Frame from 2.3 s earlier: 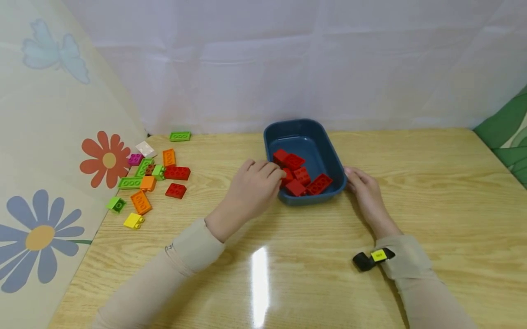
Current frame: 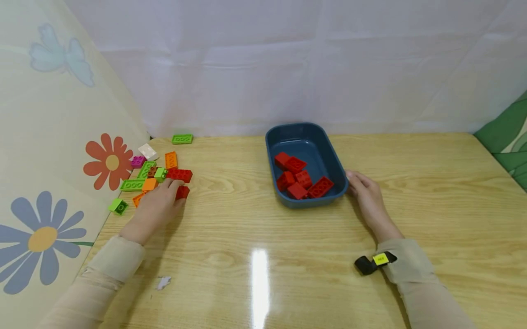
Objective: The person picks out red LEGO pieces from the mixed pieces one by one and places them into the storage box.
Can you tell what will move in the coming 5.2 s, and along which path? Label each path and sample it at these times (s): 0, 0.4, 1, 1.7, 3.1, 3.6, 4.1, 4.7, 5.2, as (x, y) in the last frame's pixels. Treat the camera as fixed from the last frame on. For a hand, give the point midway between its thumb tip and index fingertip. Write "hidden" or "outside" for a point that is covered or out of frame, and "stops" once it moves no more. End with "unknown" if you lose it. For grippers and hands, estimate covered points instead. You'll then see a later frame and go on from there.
short red LEGO plate: (180, 192) (184, 189) (191, 186) (205, 176) (267, 168) (289, 171) (300, 181) stops
left hand: (194, 192) (197, 190) (207, 186) (222, 177) (284, 170) (304, 174) (314, 182) stops

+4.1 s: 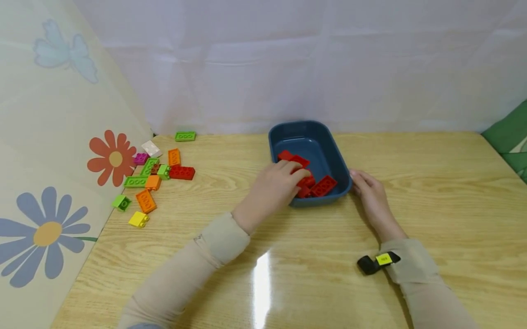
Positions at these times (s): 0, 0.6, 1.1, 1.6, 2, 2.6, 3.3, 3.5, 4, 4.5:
left hand: (317, 181) (319, 182) (320, 181) (318, 176) (314, 181) (298, 178) (257, 165) (244, 164) (220, 166) (206, 168)

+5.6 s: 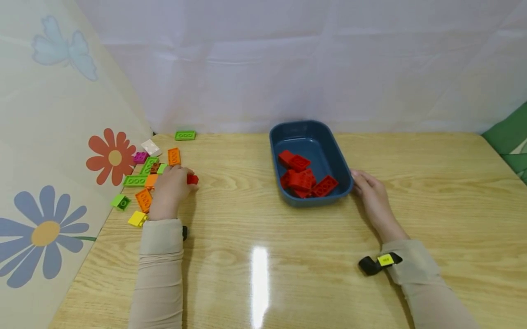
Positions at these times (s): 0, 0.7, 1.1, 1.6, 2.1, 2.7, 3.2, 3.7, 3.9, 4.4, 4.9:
long red LEGO plate: (189, 179) (195, 169) (201, 165) (216, 162) (239, 164) (269, 166) (292, 165) (319, 166) (328, 172) (329, 185) (329, 185)
left hand: (206, 180) (213, 169) (220, 164) (235, 160) (258, 163) (288, 168) (308, 167) (338, 171) (344, 177) (343, 187) (340, 184)

